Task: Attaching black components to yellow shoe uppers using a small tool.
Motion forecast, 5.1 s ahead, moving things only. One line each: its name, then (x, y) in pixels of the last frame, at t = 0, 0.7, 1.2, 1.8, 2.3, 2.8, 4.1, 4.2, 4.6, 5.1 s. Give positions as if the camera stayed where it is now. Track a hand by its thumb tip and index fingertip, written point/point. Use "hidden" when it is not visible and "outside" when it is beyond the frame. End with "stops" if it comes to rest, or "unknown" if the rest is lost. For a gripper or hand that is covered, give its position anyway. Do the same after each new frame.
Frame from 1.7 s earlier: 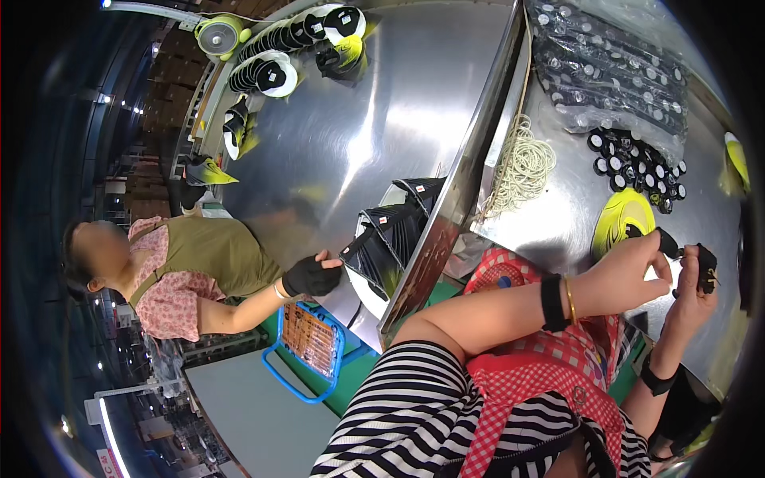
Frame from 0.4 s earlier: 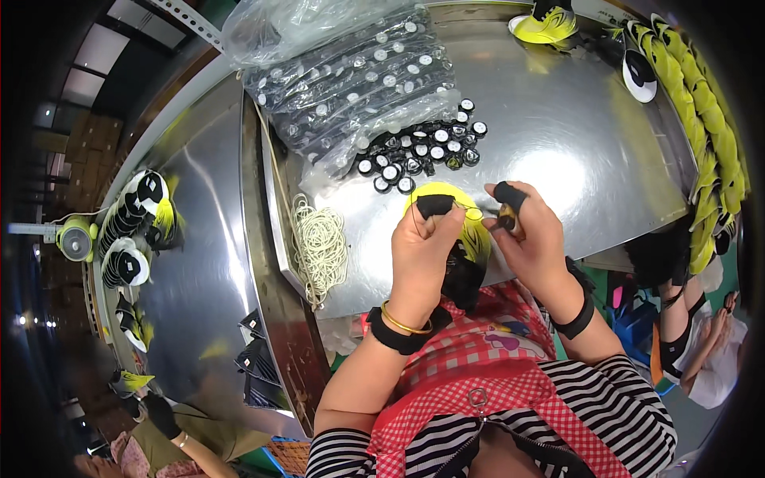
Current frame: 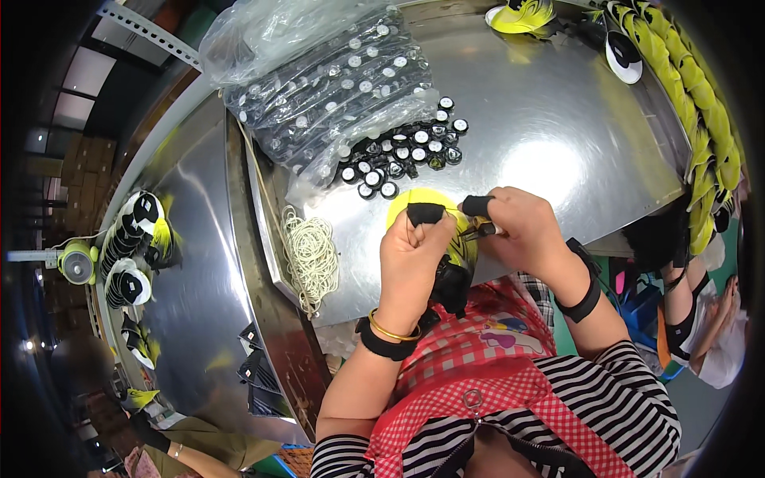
small yellow-handled pliers: (483, 229) (490, 190) (480, 251) (513, 200) (506, 233) (473, 224) (504, 187) (497, 186) (477, 190) (496, 209)
yellow and black shoe upper with white lining: (438, 245) (428, 250) (422, 247) (439, 254) (434, 249) (436, 248) (438, 253) (441, 255) (442, 255) (436, 258)
left hand: (449, 220)/(444, 217) (457, 230)/(464, 229) (451, 228)/(452, 223) (451, 225)/(447, 223) (448, 227)/(447, 222) (451, 224)/(448, 220) (455, 222)/(466, 231) (456, 207)/(472, 217) (468, 209)/(490, 221) (447, 227)/(459, 258)
right hand: (486, 230)/(491, 217) (498, 192)/(503, 182) (448, 262)/(453, 243) (479, 206)/(484, 193) (469, 234)/(475, 223) (491, 228)/(487, 217) (500, 184)/(496, 171) (492, 186)/(490, 170) (469, 201)/(473, 176) (476, 225)/(469, 197)

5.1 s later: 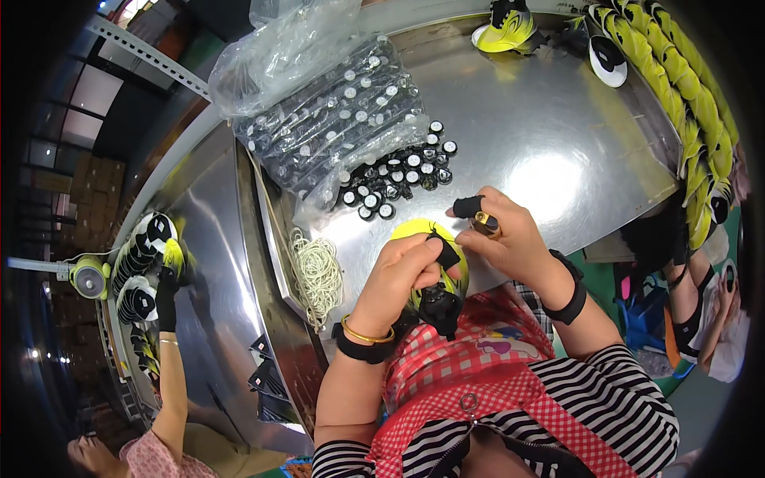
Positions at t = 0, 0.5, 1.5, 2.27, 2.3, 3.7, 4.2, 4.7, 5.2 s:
small yellow-handled pliers: (484, 222) (462, 247) (460, 251) (464, 254) (467, 248) (460, 269) (474, 247) (479, 247) (459, 245)
yellow and black shoe upper with white lining: (430, 270) (429, 267) (428, 268) (432, 257) (435, 256) (426, 254) (421, 265) (417, 257) (361, 229)
round black lacing dial: hidden hidden hidden (429, 270) (429, 268) (427, 257) (448, 247) hidden hidden
left hand: (436, 241)/(450, 269) (446, 264)/(450, 295) (449, 265)/(450, 293) (438, 290)/(431, 263) (437, 288)/(431, 264) (427, 259)/(435, 248) (418, 289)/(424, 269) (407, 275)/(422, 250) (346, 259)/(347, 227)
right hand: (466, 238)/(459, 213) (471, 223)/(454, 239) (471, 229)/(452, 242) (443, 269)/(439, 262) (443, 269)/(439, 262) (448, 271)/(431, 248) (448, 256)/(448, 236) (452, 261)/(451, 242) (446, 242)/(456, 222)

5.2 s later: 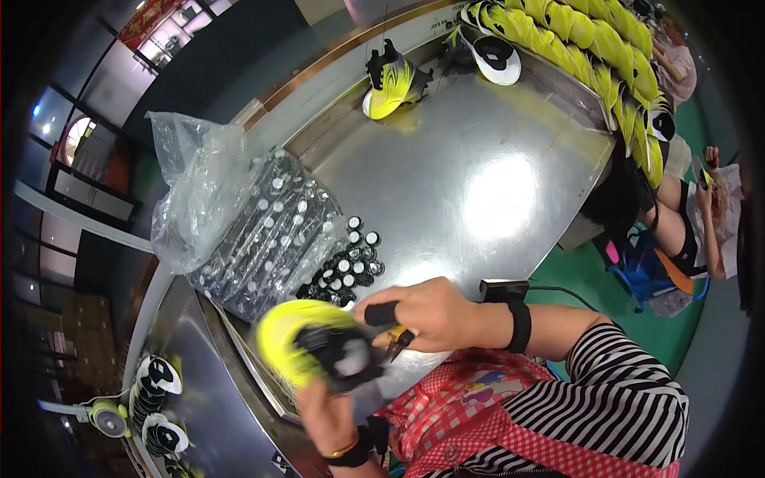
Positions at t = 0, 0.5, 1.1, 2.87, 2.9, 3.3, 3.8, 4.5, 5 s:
small yellow-handled pliers: (397, 339) (401, 114) (423, 126) (411, 388) (411, 388) (407, 389) (417, 333) (408, 354) (408, 346)
yellow and black shoe upper with white lining: (318, 347) (387, 78) (473, 200) stops
yellow and black shoe upper with white lining: (391, 86) hidden hidden (380, 341) (382, 339) (384, 339) (369, 357) (382, 349) (386, 345)
round black lacing dial: hidden hidden hidden (322, 323) (322, 323) (319, 318) (354, 343) (362, 343) (372, 341)
left hand: (311, 378)/(305, 349) (395, 369)/(374, 342) (397, 366)/(376, 338) (371, 346)/(364, 343) (367, 346)/(354, 343) (334, 315)/(321, 317) (345, 347)/(346, 333) (354, 350)/(351, 332) (367, 345)/(368, 319)
right hand: (385, 340)/(385, 322) (386, 119)/(394, 121) (414, 107)/(417, 114) (428, 381)/(416, 380) (427, 380)/(415, 379) (415, 375)/(401, 373) (389, 352)/(386, 338) (402, 353)/(405, 344) (400, 349)/(398, 336)

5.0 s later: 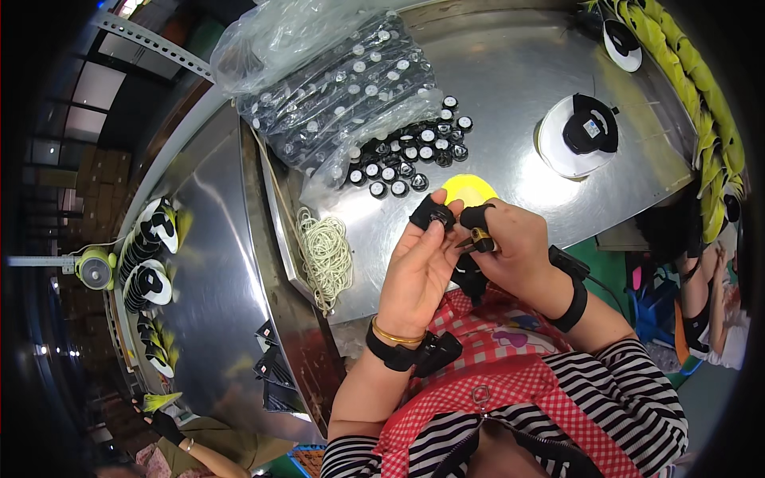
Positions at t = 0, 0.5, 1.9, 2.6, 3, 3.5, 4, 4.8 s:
small yellow-handled pliers: (477, 240) (488, 229) (497, 242) (508, 244) (491, 226) (514, 195) (522, 217) (495, 214)
yellow and black shoe upper with white lining: (469, 221) (465, 223) (458, 236) (460, 236) (454, 234) (478, 232) stops
round black lacing dial: (441, 219) (458, 227) (446, 227) (464, 234) (446, 250) hidden hidden hidden
left hand: (436, 220)/(443, 195) (447, 238)/(427, 197) (441, 230)/(439, 204) (462, 240)/(443, 199) (470, 251)/(452, 213) (491, 223)/(476, 195) (483, 212)/(479, 202) (480, 208)/(475, 209)
right hand: (464, 241)/(473, 224) (467, 242)/(475, 221) (479, 243)/(499, 235) (473, 248)/(489, 235) (465, 231)/(476, 220) (478, 199)/(487, 199) (494, 204)/(505, 195) (502, 224)/(509, 209)

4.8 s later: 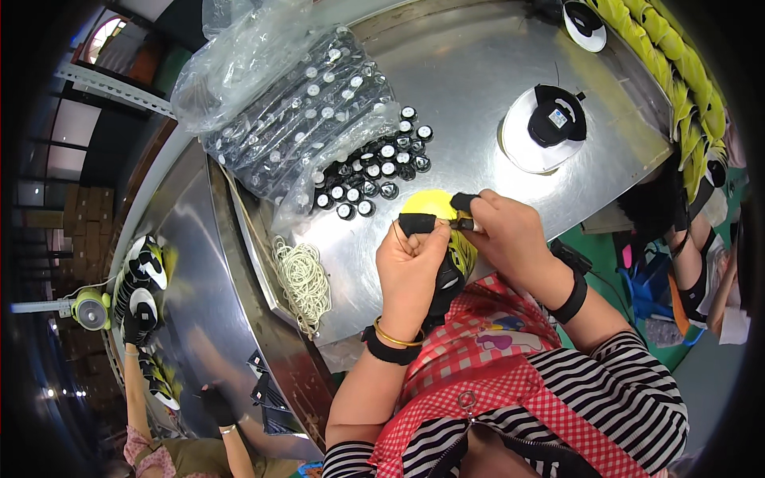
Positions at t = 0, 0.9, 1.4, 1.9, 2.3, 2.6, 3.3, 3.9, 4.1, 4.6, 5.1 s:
small yellow-handled pliers: (463, 223) (476, 187) (462, 209) (448, 242) (485, 211) (462, 225) (461, 226) (470, 206) (488, 196) (453, 200) (458, 206)
yellow and black shoe upper with white lining: (440, 245) (423, 246) (435, 253) (435, 250) (433, 245) (434, 248) (419, 247) (417, 257) (422, 255) stops
left hand: (444, 222)/(439, 223) (434, 232)/(429, 243) (430, 231)/(426, 223) (438, 226)/(436, 221) (437, 223)/(436, 219) (432, 225)/(429, 217) (441, 234)/(434, 236) (430, 241)/(440, 246) (401, 222)/(413, 213) (428, 217)/(456, 224) (430, 225)/(452, 240)
right hand: (471, 232)/(476, 216) (486, 184)/(483, 177) (440, 219)/(447, 218) (456, 234)/(458, 222) (451, 228)/(452, 222) (474, 230)/(476, 220) (471, 227)/(469, 219) (482, 205)/(481, 198) (491, 195)/(491, 188) (457, 203)/(464, 196) (451, 213)/(448, 197)

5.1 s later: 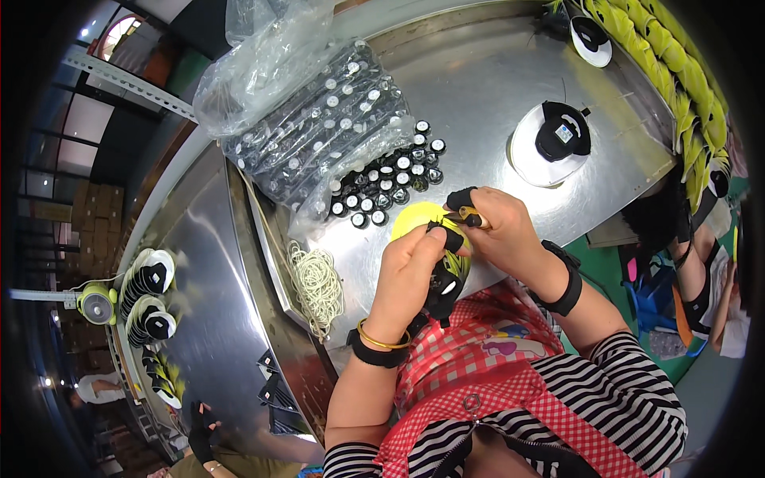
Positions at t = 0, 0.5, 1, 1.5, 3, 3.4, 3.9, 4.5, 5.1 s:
small yellow-handled pliers: (469, 216) (471, 225) (461, 242) (449, 245) (471, 281) (439, 277) (458, 265) (483, 230) (485, 256)
yellow and black shoe upper with white lining: (433, 257) (434, 257) (432, 255) (432, 255) (446, 249) (446, 241) (433, 249) (421, 256) (422, 254)
round black lacing dial: hidden hidden hidden hidden (412, 232) (416, 227) (427, 252) (456, 226) hidden
left hand: (442, 232)/(462, 248) (437, 241)/(453, 264) (435, 248)/(450, 270) (439, 254)/(450, 278) (418, 236)/(418, 236) (413, 229)/(415, 222) (435, 260)/(434, 252) (405, 272)/(416, 257) (396, 271)/(413, 248)
right hand: (461, 222)/(459, 207) (457, 227)/(465, 215) (472, 223)/(448, 228) (463, 232)/(445, 230) (445, 299)/(439, 284) (421, 297)/(442, 285) (453, 267)/(435, 236) (458, 237)/(461, 220) (454, 272)/(451, 248)

